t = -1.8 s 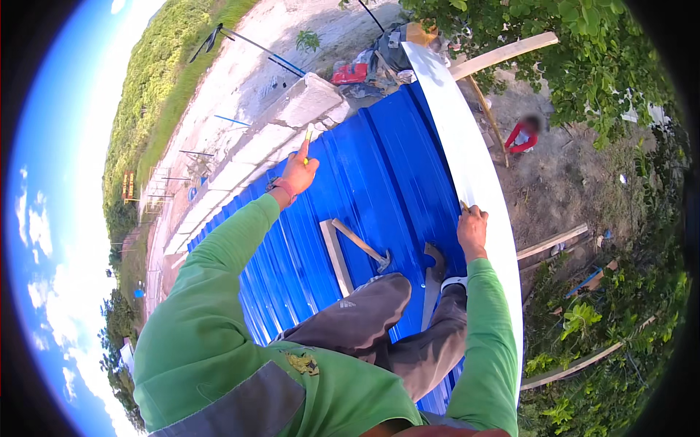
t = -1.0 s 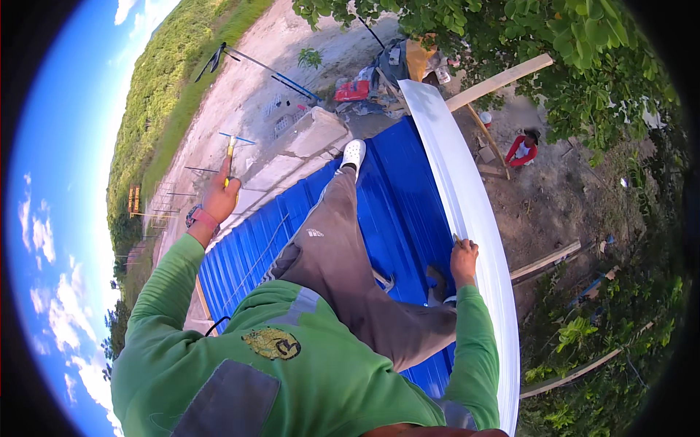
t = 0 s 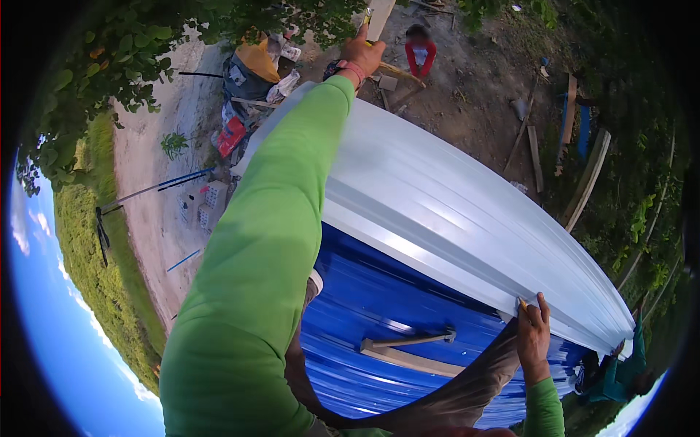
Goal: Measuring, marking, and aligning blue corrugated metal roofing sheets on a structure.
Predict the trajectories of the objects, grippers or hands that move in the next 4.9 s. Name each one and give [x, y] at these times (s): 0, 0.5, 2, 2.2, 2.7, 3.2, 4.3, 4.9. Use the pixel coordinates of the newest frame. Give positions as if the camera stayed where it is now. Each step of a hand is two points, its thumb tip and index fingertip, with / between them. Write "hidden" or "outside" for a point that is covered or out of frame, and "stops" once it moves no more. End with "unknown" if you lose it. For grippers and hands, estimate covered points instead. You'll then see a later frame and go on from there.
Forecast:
yellow tape measure: [369, 42] [417, 46] [395, 27] [394, 26] [398, 25] [405, 26] hidden hidden
yellow pencil: [523, 303] [477, 54] [426, 19] [425, 22] [429, 24] [426, 18] hidden [445, 76]
left hand: [381, 42]/[367, 23] [437, 44]/[429, 20] [414, 41]/[410, 37] [413, 37]/[411, 37] [422, 29]/[417, 32] [426, 27]/[421, 27] [426, 31]/[416, 29] [415, 42]/[413, 43]
right hand: [524, 321]/[522, 305] [473, 60]/[472, 61] [442, 32]/[431, 29] [441, 35]/[430, 32] [437, 27]/[434, 18] [440, 16]/[435, 13] [438, 23]/[434, 16] [458, 83]/[455, 76]

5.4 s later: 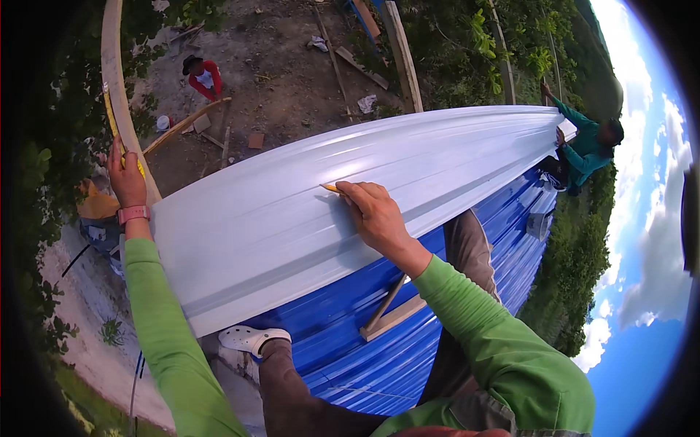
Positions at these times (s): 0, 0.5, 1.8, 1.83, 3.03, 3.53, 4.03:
yellow tape measure: [129, 164] [245, 201] [468, 228] [462, 227] hidden hidden hidden
yellow pencil: [331, 188] [337, 150] hidden hidden [455, 224] hidden hidden
left hand: [129, 152]/[130, 139] [257, 196]/[244, 152] [324, 259]/[318, 255] [316, 264]/[310, 261] [277, 365]/[274, 358] [364, 271]/[351, 260] [401, 232]/[394, 227]
right hand: [353, 200]/[342, 186] [352, 167]/[343, 154] [475, 223]/[467, 227] [468, 222]/[459, 228] [446, 226]/[444, 227] [457, 288]/[463, 257] [486, 284]/[489, 254]

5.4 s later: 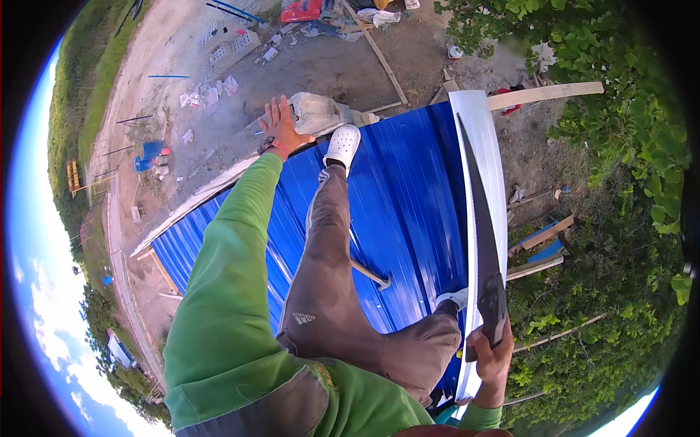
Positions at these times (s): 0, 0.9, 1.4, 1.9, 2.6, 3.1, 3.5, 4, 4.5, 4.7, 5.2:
hand saw with dark handle: [485, 235] [499, 176] [500, 226] [550, 146] [540, 134] [539, 133] [533, 138] [522, 120] [517, 98] [517, 101] [507, 85]
left hand: [308, 131]/[281, 96] [297, 134]/[282, 103] [282, 143]/[269, 109] [263, 145]/[249, 109] [249, 143]/[236, 108] [247, 145]/[235, 108] [244, 148]/[231, 111] [246, 148]/[233, 111] [246, 150]/[232, 113] [246, 148]/[232, 111] [243, 153]/[229, 116]
right hand: [480, 330]/[488, 310] [461, 210]/[491, 187] [500, 209]/[517, 204] [567, 164]/[574, 153] [564, 169]/[571, 156] [566, 171]/[574, 159] [565, 172]/[571, 162] [559, 155]/[562, 145] [550, 134]/[551, 126] [553, 138]/[556, 131] [542, 117]/[546, 110]

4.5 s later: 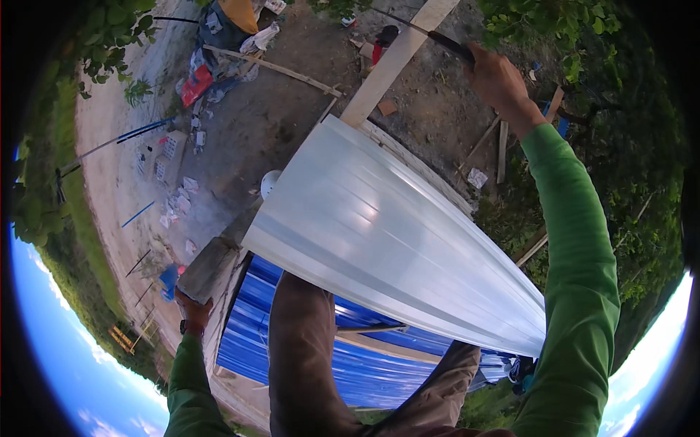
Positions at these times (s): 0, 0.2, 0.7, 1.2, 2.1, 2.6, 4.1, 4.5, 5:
hand saw with dark handle: [421, 29] [423, 32] [400, 21] [409, 25] [490, 88] [476, 83] [424, 42] [401, 22] [433, 33]
right hand: [477, 71]/[473, 56] [486, 75]/[483, 59] [453, 52]/[451, 37] [471, 66]/[469, 50] [538, 146]/[541, 123] [522, 131]/[522, 112] [486, 85]/[486, 69] [466, 57]/[465, 47] [499, 79]/[499, 65]

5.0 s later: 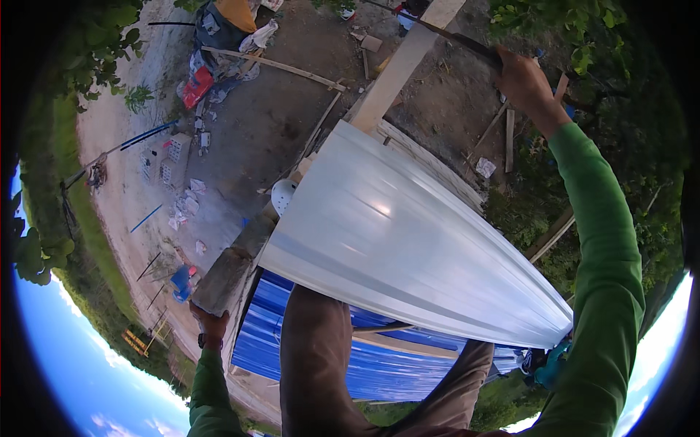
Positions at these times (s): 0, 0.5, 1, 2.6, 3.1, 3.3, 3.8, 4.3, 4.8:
hand saw with dark handle: [435, 28] [444, 30] [446, 27] hidden [451, 18] [462, 32] [493, 76] [468, 64] [444, 51]
left hand: [224, 314]/[191, 298] [240, 308]/[205, 297] [239, 307]/[203, 296] [253, 290]/[218, 280] [243, 295]/[209, 283] [239, 303]/[203, 294] [224, 324]/[188, 311] [219, 317]/[186, 303] [222, 314]/[189, 299]

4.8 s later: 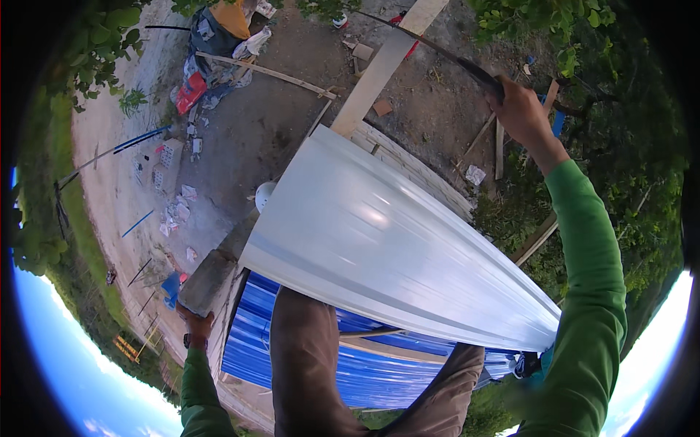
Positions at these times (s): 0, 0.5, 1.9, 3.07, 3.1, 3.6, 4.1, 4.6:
hand saw with dark handle: [440, 50] [409, 33] [468, 51] [450, 18] [443, 18] [480, 25] [480, 57] [513, 90]
left hand: [209, 315]/[176, 297] [211, 310]/[177, 294] [210, 319]/[177, 303] [227, 308]/[194, 297] [228, 307]/[195, 296] [235, 297]/[200, 283] [212, 321]/[176, 304] [210, 325]/[175, 309]
right hand: [494, 96]/[499, 83] [467, 73]/[466, 64] [515, 96]/[519, 88] [536, 94]/[529, 79] [532, 88]/[527, 74] [528, 71]/[531, 62] [534, 111]/[538, 98] [564, 154]/[566, 135]

